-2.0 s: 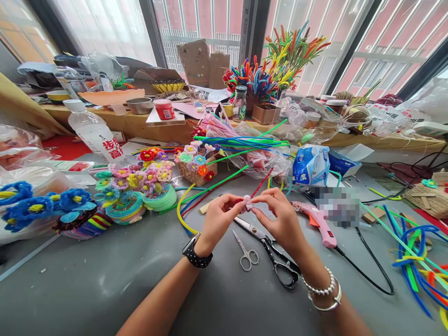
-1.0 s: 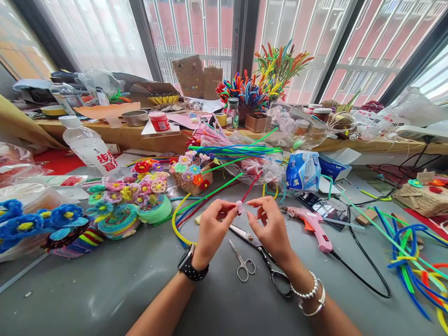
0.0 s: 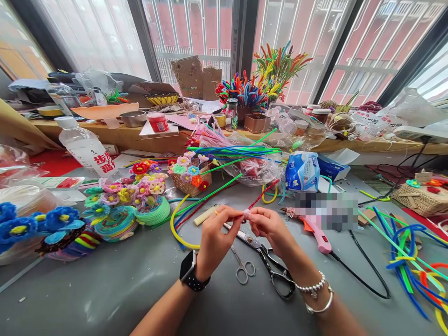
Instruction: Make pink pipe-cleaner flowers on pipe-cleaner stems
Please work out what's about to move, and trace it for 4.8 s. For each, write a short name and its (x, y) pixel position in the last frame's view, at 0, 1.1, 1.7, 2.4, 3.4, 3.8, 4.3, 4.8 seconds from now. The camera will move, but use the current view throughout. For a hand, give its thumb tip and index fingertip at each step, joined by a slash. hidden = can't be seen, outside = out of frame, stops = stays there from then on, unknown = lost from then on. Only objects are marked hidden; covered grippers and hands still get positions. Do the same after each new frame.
pink pipe-cleaner flower with dark red stem: (246, 214) (239, 209) (239, 210) (245, 211) (244, 222) (222, 202) (217, 200) (221, 202)
small silver scissors: (242, 266) (242, 266) (242, 266) (242, 266) (242, 266) (242, 266) (238, 260) (245, 257)
left hand: (242, 220)/(245, 218) (240, 213)/(235, 207) (239, 211)/(233, 201) (249, 220)/(246, 214) (252, 224)/(246, 229) (228, 204)/(226, 208) (221, 200)/(220, 206) (224, 202)/(221, 207)
right hand: (247, 214)/(249, 223) (265, 199)/(253, 214) (244, 223)/(248, 229) (248, 213)/(251, 219) (249, 215)/(253, 222) (246, 232)/(251, 238) (247, 268)/(247, 265) (262, 266)/(255, 266)

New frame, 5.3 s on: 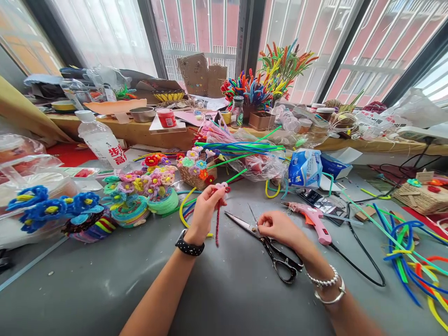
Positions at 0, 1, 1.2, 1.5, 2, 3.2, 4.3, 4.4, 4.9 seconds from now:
pink pipe-cleaner flower with dark red stem: (223, 190) (250, 211) (251, 210) (247, 206) (242, 202) (242, 199) (241, 198) (240, 197) (243, 202)
small silver scissors: (256, 223) (264, 210) (265, 209) (266, 207) (254, 226) (253, 220) (256, 219) (256, 219) (252, 222)
left hand: (226, 189)/(225, 192) (254, 215)/(250, 215) (254, 213)/(249, 215) (249, 205)/(244, 211) (245, 203)/(239, 208) (244, 201)/(238, 206) (243, 200)/(243, 202) (243, 200)/(242, 201) (247, 202)/(241, 209)
right hand: (263, 228)/(261, 230) (257, 212)/(255, 216) (257, 213)/(256, 220) (259, 210)/(254, 219) (246, 232)/(246, 239) (248, 222)/(254, 242) (248, 224)/(265, 237) (248, 223)/(264, 237) (247, 231)/(250, 240)

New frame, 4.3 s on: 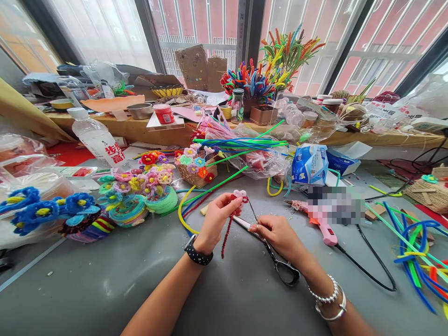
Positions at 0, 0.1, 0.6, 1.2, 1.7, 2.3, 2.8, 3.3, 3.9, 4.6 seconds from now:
pink pipe-cleaner flower with dark red stem: (240, 197) (240, 196) (242, 202) (242, 202) (242, 198) (257, 205) (249, 201) (248, 200) (247, 198) (246, 196)
small silver scissors: (256, 220) (256, 220) (252, 224) (250, 223) (257, 215) (276, 206) (273, 205) (253, 223) (253, 220) (254, 220)
left hand: (243, 199)/(242, 201) (243, 199)/(242, 201) (246, 202)/(241, 209) (246, 200)/(240, 208) (245, 202)/(245, 201) (251, 206)/(253, 214) (248, 202)/(250, 202) (245, 201)/(245, 201) (244, 200)/(243, 203) (242, 199)/(242, 198)
right hand: (248, 225)/(266, 237) (248, 223)/(264, 237) (246, 232)/(251, 241) (245, 225)/(246, 242) (252, 217)/(252, 234) (265, 205)/(263, 210) (262, 209)/(254, 211) (249, 228)/(242, 234) (247, 223)/(245, 239) (248, 222)/(251, 241)

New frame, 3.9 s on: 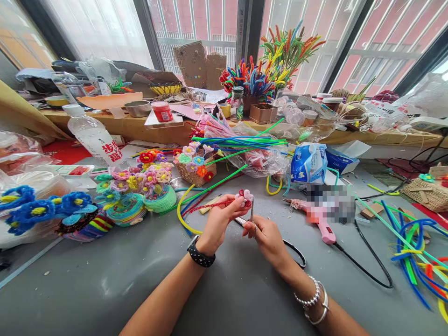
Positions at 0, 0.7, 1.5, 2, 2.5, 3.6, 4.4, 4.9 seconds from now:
right hand: (246, 221)/(244, 238) (247, 220)/(250, 240) (247, 225)/(252, 240) (253, 226)/(258, 237) (251, 228)/(260, 238) (251, 234)/(257, 241) (252, 230)/(255, 238) (248, 226)/(263, 237)

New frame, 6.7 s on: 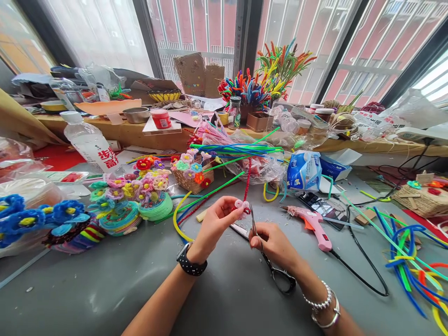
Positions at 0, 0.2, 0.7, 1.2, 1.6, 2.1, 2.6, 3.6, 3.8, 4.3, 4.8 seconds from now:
left hand: (244, 209)/(241, 205) (246, 211)/(243, 208) (243, 209)/(242, 206) (242, 208)/(240, 203) (243, 209)/(240, 204) (240, 207)/(229, 196) (240, 208)/(231, 197) (243, 211)/(238, 203) (243, 210)/(238, 204) (240, 208)/(237, 202) (240, 208)/(235, 202)
right hand: (249, 238)/(256, 248) (248, 239)/(259, 248) (248, 231)/(263, 247) (245, 237)/(255, 242) (244, 237)/(258, 245) (247, 239)/(266, 243) (247, 240)/(268, 243) (245, 235)/(259, 244) (246, 233)/(265, 243) (242, 237)/(252, 245) (240, 235)/(254, 247)

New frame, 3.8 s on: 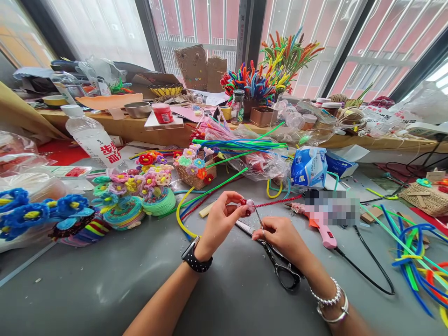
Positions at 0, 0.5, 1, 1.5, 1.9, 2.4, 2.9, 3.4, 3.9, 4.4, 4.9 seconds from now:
pink pipe-cleaner flower with dark red stem: (248, 205) (245, 204) (244, 204) (241, 202) (242, 203) (235, 196) (232, 198) (234, 200) (244, 206) (255, 216) (254, 215)
small silver scissors: (261, 225) (257, 227) (256, 227) (257, 225) (258, 226) (265, 218) (269, 222) (272, 224) (264, 223) (263, 228) (261, 235)
left hand: (247, 207)/(242, 201) (244, 204)/(241, 199) (244, 204)/(239, 198) (242, 202)/(235, 192) (243, 203)/(236, 193) (237, 199)/(230, 189) (233, 200)/(228, 191) (236, 204)/(234, 205) (248, 210)/(247, 209) (259, 219)/(252, 221) (258, 219)/(258, 221)
right hand: (250, 230)/(269, 240) (246, 234)/(256, 241) (244, 232)/(258, 243) (252, 229)/(269, 240) (247, 235)/(266, 243) (255, 223)/(272, 238) (263, 224)/(272, 235) (261, 229)/(278, 243) (268, 217)/(268, 222) (260, 218)/(258, 220) (260, 217)/(257, 220)

